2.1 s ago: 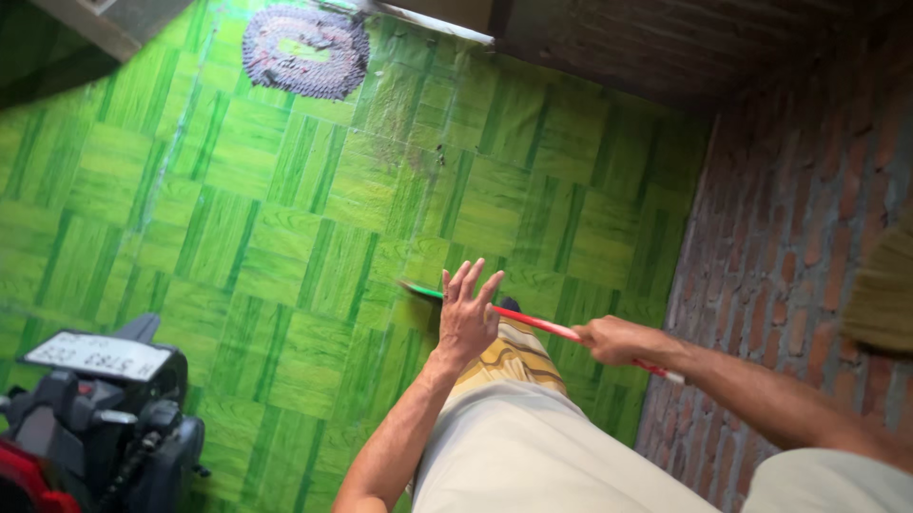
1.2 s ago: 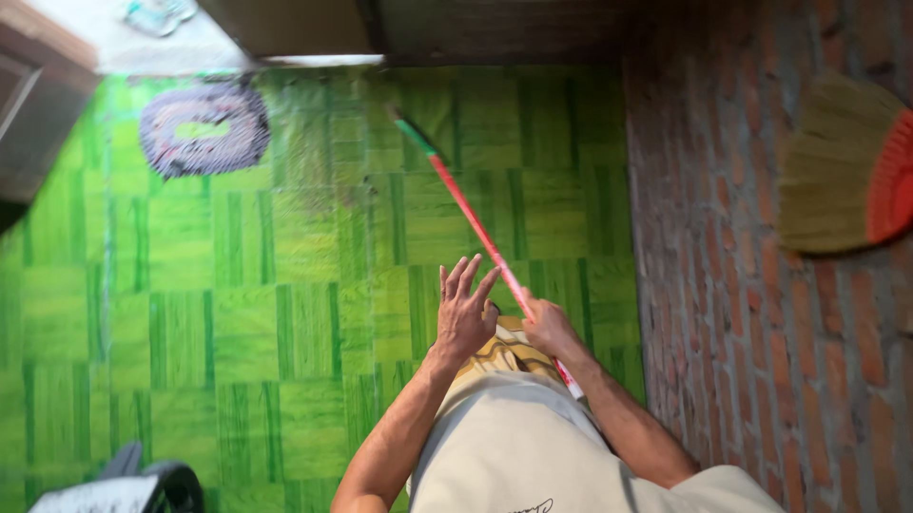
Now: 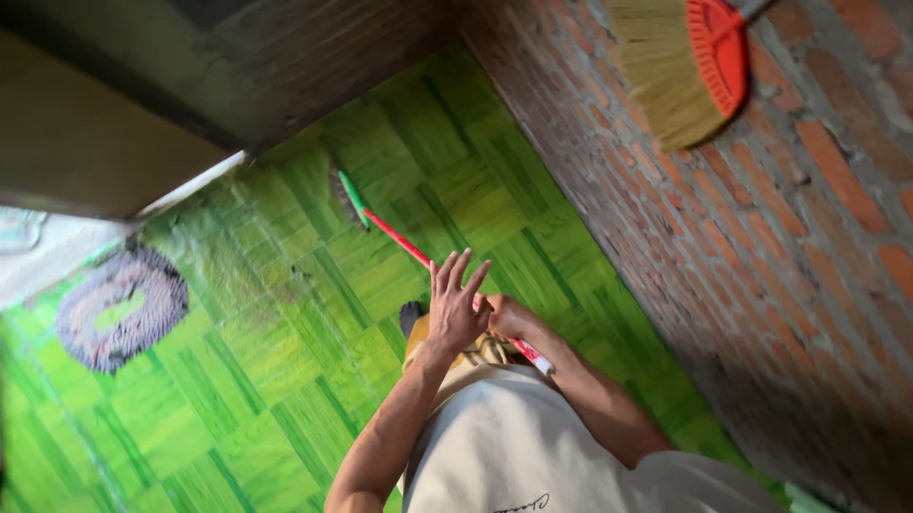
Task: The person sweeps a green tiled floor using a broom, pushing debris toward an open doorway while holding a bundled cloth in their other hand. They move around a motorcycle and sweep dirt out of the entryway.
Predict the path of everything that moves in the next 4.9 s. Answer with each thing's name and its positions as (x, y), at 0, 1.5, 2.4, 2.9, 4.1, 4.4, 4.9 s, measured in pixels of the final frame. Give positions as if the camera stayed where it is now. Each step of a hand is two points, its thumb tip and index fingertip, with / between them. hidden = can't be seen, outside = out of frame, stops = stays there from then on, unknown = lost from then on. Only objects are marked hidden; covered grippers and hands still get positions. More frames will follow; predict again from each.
red-handled broom with green head: (425, 262) (575, 309) (532, 229) (420, 258) (349, 283) (355, 241) (516, 266)
left hand: (484, 303)/(486, 263) (507, 303)/(526, 268) (487, 281)/(486, 242) (456, 285)/(452, 247) (396, 290)/(384, 251) (368, 275)/(356, 238) (413, 256)/(416, 213)
right hand: (488, 321)/(478, 306) (559, 345)/(565, 340) (551, 297)/(554, 273) (479, 328)/(470, 306) (398, 315)/(385, 296) (413, 305)/(406, 280) (519, 323)/(523, 302)

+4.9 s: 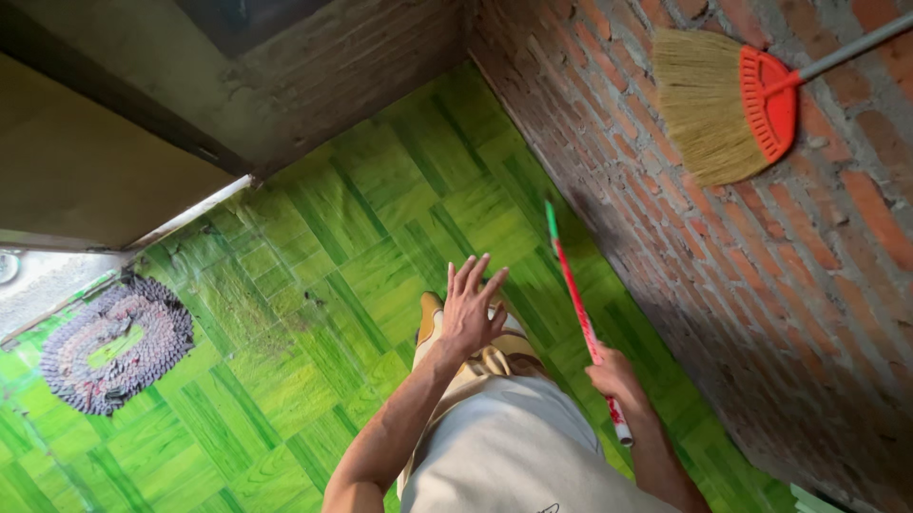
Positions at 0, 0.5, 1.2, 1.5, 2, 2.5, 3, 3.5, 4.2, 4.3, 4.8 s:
red-handled broom with green head: (578, 306) (551, 204) (538, 135) (505, 145) (512, 101) (526, 92) (419, 165) (487, 108) (343, 198) (372, 190) (454, 102)
left hand: (501, 310)/(504, 269) (504, 248)/(502, 208) (498, 188)/(486, 149) (503, 176)/(491, 138) (501, 165)/(488, 127) (497, 159)/(484, 123) (479, 169)/(460, 133) (427, 188)/(407, 156) (365, 215)/(338, 184) (362, 216)/(335, 183) (352, 191)/(324, 161)
right hand: (585, 363)/(586, 342) (556, 244)/(550, 231) (555, 181)/(549, 153) (542, 184)/(529, 164) (530, 136)/(523, 129) (535, 125)/(532, 116) (487, 196)/(465, 179) (497, 148)/(499, 136) (417, 224)/(392, 204) (441, 225)/(423, 200) (467, 139)/(472, 139)

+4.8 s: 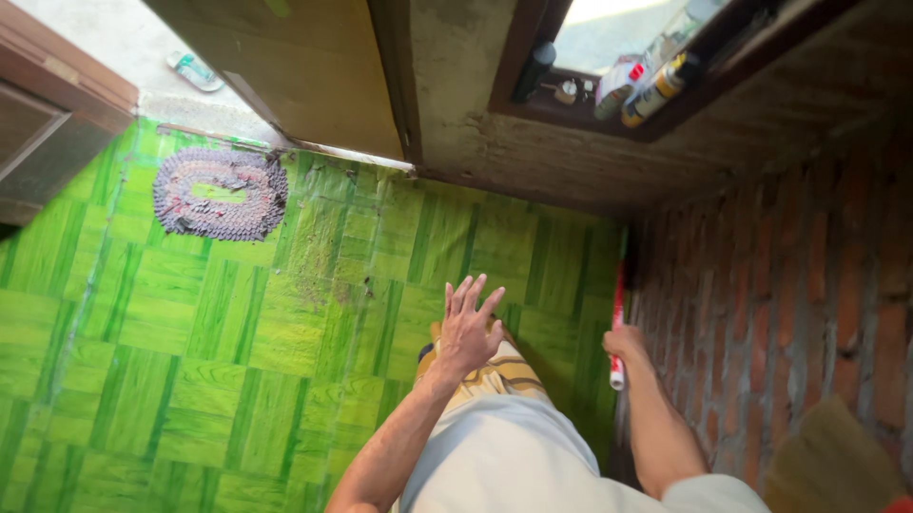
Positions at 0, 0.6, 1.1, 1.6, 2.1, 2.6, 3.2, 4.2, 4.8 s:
red-handled broom with green head: (619, 299) (492, 258) (475, 258) (464, 255) (528, 262) (452, 262) (506, 272) (409, 394) (359, 340)
left hand: (498, 323)/(500, 287) (495, 298)/(488, 262) (489, 295)/(480, 257) (478, 303)/(468, 269) (474, 297)/(465, 264) (479, 301)/(463, 267) (466, 318)/(447, 289) (409, 418)/(380, 396) (382, 472)/(350, 452)
right hand: (603, 334)/(606, 336) (506, 294)/(504, 288) (525, 318)/(513, 290) (506, 302)/(496, 285) (573, 328)/(560, 301) (489, 299)/(481, 292) (560, 329)/(546, 300) (490, 413)/(463, 385) (430, 353)/(413, 341)

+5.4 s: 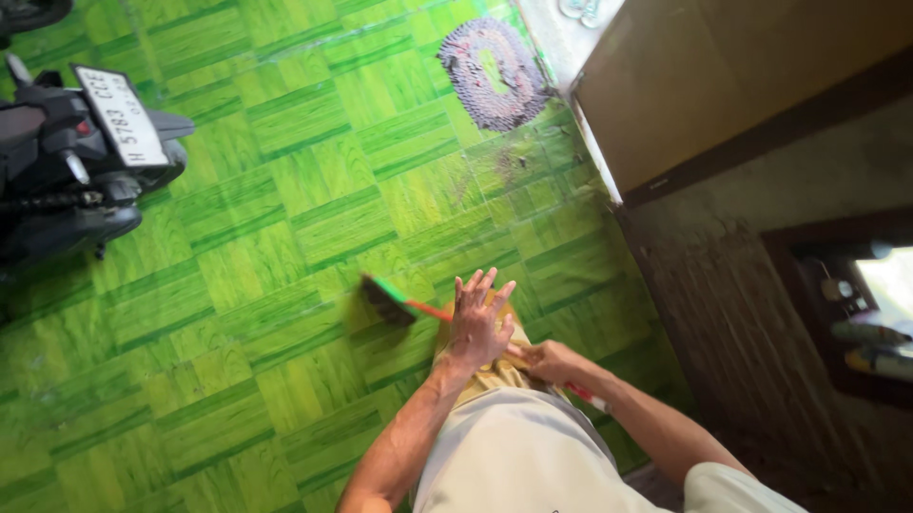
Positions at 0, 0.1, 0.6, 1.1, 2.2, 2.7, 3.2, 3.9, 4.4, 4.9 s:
red-handled broom with green head: (451, 318) (496, 302) (520, 202) (417, 226) (294, 276) (277, 196) (353, 150) (190, 260) (189, 113) (311, 105)
left hand: (509, 318)/(512, 282) (501, 310)/(500, 274) (487, 229)/(484, 190) (482, 191)/(477, 154) (320, 180)/(300, 144) (267, 201)/(237, 168) (256, 190)/(230, 155) (174, 186)/(136, 158) (149, 156)/(116, 126) (182, 96)/(163, 60)
right hand: (533, 373)/(524, 368) (547, 339)/(528, 322) (561, 246)/(552, 239) (459, 241)/(441, 227) (343, 258)/(334, 263) (327, 206)/(331, 210) (392, 194)/(389, 186) (234, 239)/(221, 242) (229, 127)/(237, 133) (339, 151)/(341, 144)

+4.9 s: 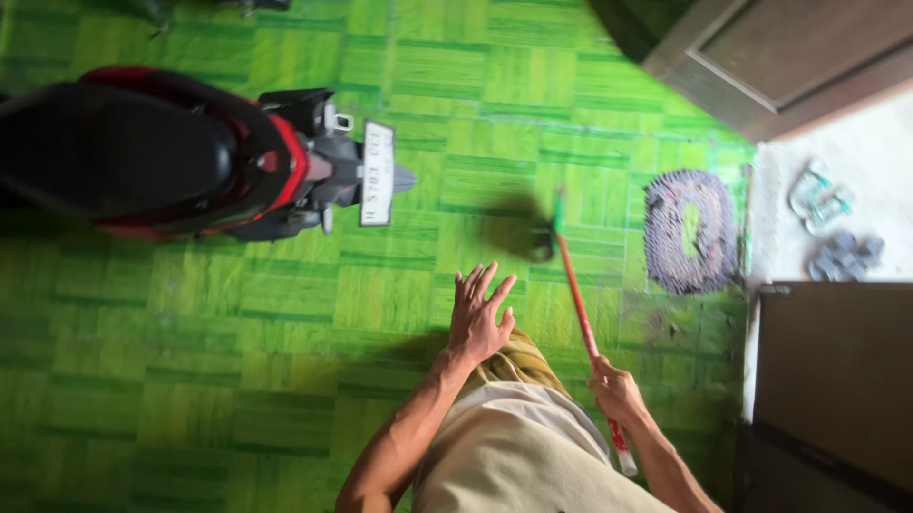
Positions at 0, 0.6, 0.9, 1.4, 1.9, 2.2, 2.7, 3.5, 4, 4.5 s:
red-handled broom with green head: (579, 308) (485, 242) (576, 242) (598, 293) (591, 308) (636, 309) (636, 213) (811, 256) outside (900, 172)
left hand: (508, 311)/(512, 276) (532, 299)/(544, 263) (536, 277)/(552, 243) (571, 256)/(604, 230) (574, 270)/(611, 252) (593, 268)/(629, 250) (696, 255)/(732, 238) (788, 260)/(834, 251) (824, 159)/(869, 154) (824, 119)/(858, 114)
right hand: (592, 381)/(591, 362) (506, 292)/(504, 281) (572, 290)/(573, 281) (570, 345)/(581, 338) (568, 354)/(573, 346) (598, 360)/(605, 352) (617, 289)/(619, 276) (742, 306)/(756, 309) (814, 209)/(844, 220) (794, 185)/(788, 193)

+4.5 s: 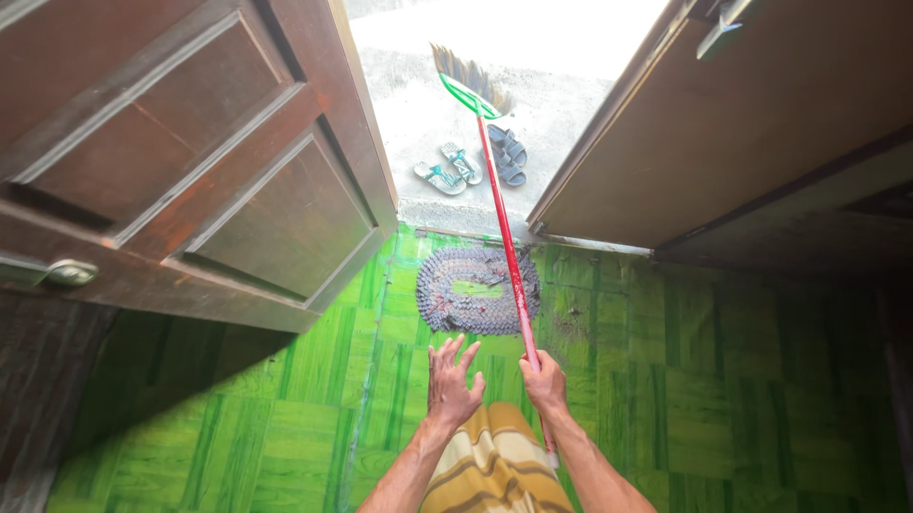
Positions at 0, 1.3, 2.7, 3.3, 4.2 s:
red-handled broom with green head: (511, 259) (466, 261) (490, 248) (516, 254) (724, 398)
oval gray woven cloth mat: (478, 291) (478, 290) (466, 290) (470, 307) (548, 350)
left hand: (479, 376)/(475, 343) (442, 311)/(420, 307) (480, 284)/(478, 284) (475, 301)/(471, 303) (569, 350)/(554, 352)
right hand: (523, 362)/(527, 359) (463, 311)/(471, 310) (497, 314)/(501, 310) (556, 403)/(559, 389) (707, 476)/(716, 458)

